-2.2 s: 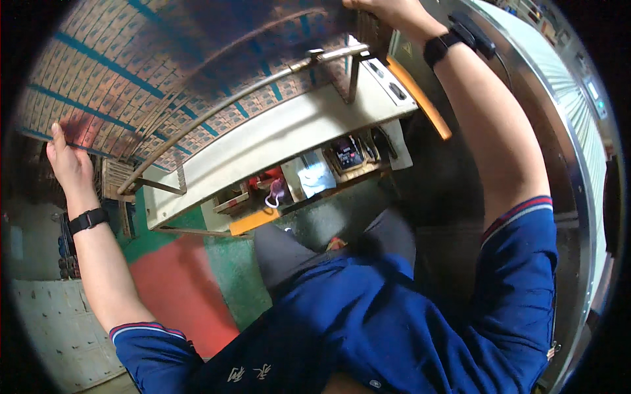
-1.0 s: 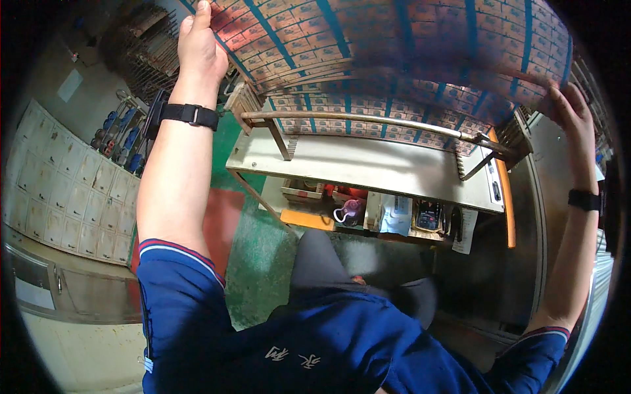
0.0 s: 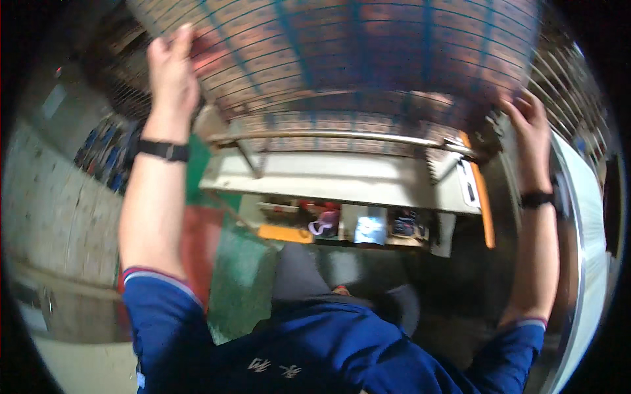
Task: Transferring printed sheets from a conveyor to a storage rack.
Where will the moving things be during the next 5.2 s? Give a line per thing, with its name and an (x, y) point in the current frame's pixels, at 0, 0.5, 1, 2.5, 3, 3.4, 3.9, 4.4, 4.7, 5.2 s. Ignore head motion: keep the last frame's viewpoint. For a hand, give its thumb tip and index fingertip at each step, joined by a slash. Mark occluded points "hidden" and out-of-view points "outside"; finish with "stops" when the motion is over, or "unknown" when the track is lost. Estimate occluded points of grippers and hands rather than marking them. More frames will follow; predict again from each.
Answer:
copper sheets with blue stripes: (355, 44) (330, 49) (339, 44) hidden hidden hidden (344, 97) stops
left hand: (185, 27)/(190, 29) (169, 38)/(174, 42) (171, 35)/(172, 37) unknown
right hand: (508, 100)/(513, 89) (488, 98)/(492, 90) (482, 107)/(485, 100) (431, 129)/(436, 126) (433, 122)/(434, 124) (434, 130)/(439, 125) (431, 129)/(436, 128) (439, 141)/(445, 128) (442, 143)/(451, 136) (422, 120)/(437, 126)

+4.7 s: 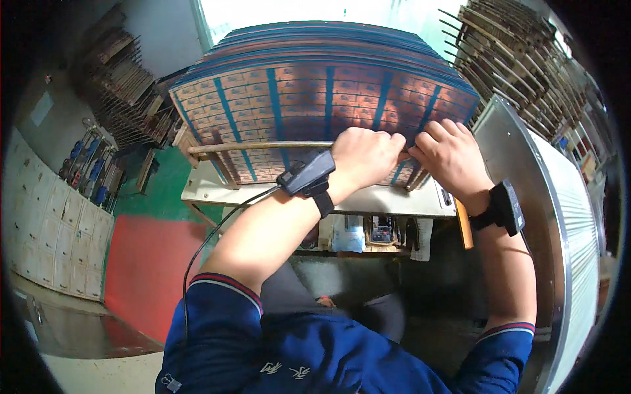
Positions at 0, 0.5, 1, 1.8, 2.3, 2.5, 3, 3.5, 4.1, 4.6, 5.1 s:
metal rack filled with sheets: (320, 108) (320, 108) (320, 108) (322, 98) (224, 102) (203, 101) (211, 80) (235, 32) (242, 17) (240, 16) (251, 17)
left hand: (400, 155)/(389, 151) (387, 140)/(378, 137) (177, 112)/(181, 103) (211, 88)/(219, 96) (149, 82)/(158, 89) (136, 83)/(143, 90) (172, 53)/(176, 61) (195, 31)/(197, 34) (204, 16)/(208, 18) (209, 10)/(210, 16) (228, 9)/(230, 16)
right hand: (416, 154)/(425, 147) (398, 133)/(413, 138) (417, 151)/(427, 155) (478, 128)/(470, 132) (378, 151)/(382, 156) (330, 152)/(331, 156) (310, 102)/(305, 110) (303, 16)/(300, 25) (303, 8)/(299, 11) outside/(298, 3) (288, 4)/(291, 9)

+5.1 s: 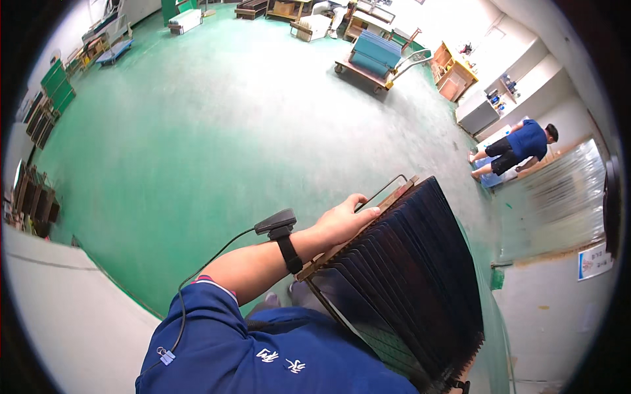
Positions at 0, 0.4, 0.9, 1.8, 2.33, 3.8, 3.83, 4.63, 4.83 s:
metal rack filled with sheets: (409, 286) (363, 177) (346, 98) (326, 88) (311, 54) hidden hidden hidden hidden
left hand: (374, 209)/(360, 199) (322, 107)/(312, 114) (303, 46)/(299, 55) (293, 68)/(290, 75) (278, 36)/(274, 39) unknown
right hand: (473, 326)/(468, 317) (452, 233)/(445, 229) (422, 153)/(415, 151) (374, 115)/(369, 119) (345, 76)/(339, 88) (315, 246)/(315, 261) (310, 255)/(309, 268) outside unknown

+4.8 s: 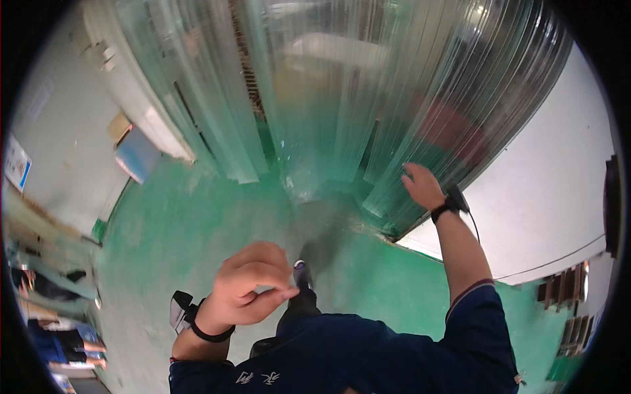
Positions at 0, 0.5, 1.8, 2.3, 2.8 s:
clear plastic strip curtain: (340, 98) (369, 44) hidden hidden hidden
left hand: (297, 288)/(289, 284) (381, 105)/(386, 102) (373, 64)/(368, 57) (380, 52)/(375, 48) (376, 44)/(371, 41)
right hand: (408, 176)/(409, 164) (392, 119)/(387, 111) (470, 104)/(471, 104) (458, 85)/(459, 87) (418, 57)/(417, 58)

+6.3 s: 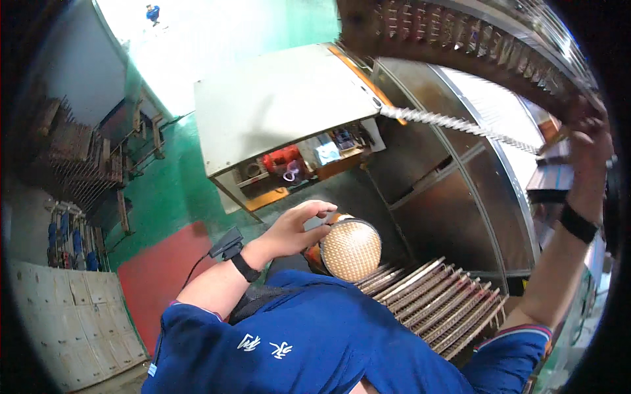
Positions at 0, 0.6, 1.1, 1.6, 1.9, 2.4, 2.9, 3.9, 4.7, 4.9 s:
slotted metal rack: (483, 74) (282, 74) (251, 96) (249, 101) (269, 95) (265, 98) stops
copper sheets with blue stripes: hidden hidden hidden hidden hidden (573, 171) (573, 171) (573, 171) (570, 168) (578, 156)
left hand: (326, 230)/(333, 208) (245, 125)/(254, 114) (194, 107)/(195, 105) (184, 107)/(183, 105) (178, 112)/(172, 108) (167, 118)/(160, 114) (275, 39)/(276, 32) (474, 109)/(476, 107) stops
right hand: (570, 84)/(563, 88) (318, 84)/(316, 83) (282, 85)/(285, 73) (299, 70)/(301, 72) (343, 65)/(342, 67) (415, 73)/(420, 70) (544, 242)/(541, 251) (578, 271)/(578, 262) (586, 185)/(583, 195) (600, 187)/(596, 193)

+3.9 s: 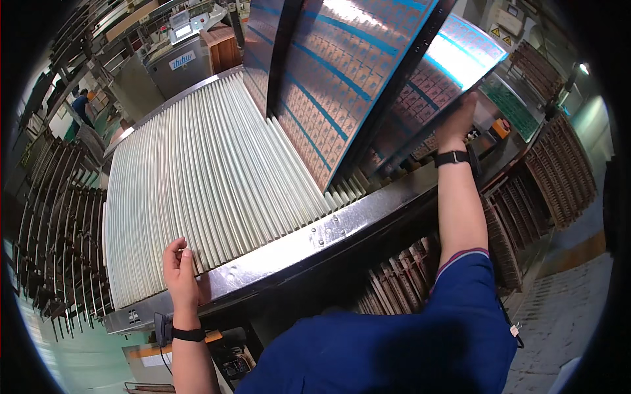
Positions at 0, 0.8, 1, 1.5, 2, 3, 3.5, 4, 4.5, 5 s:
copper sheets with blue stripes: (350, 79) (328, 80) (332, 69) (105, 178) (77, 351) hidden hidden outside outside outside
left hand: (186, 252)/(183, 240) (190, 250)/(189, 241) (192, 253)/(190, 243) (126, 270)/(136, 251) outside unknown
right hand: (471, 94)/(453, 81) (374, 39)/(384, 53) (441, 26)/(436, 40) (111, 41)/(117, 63) unknown

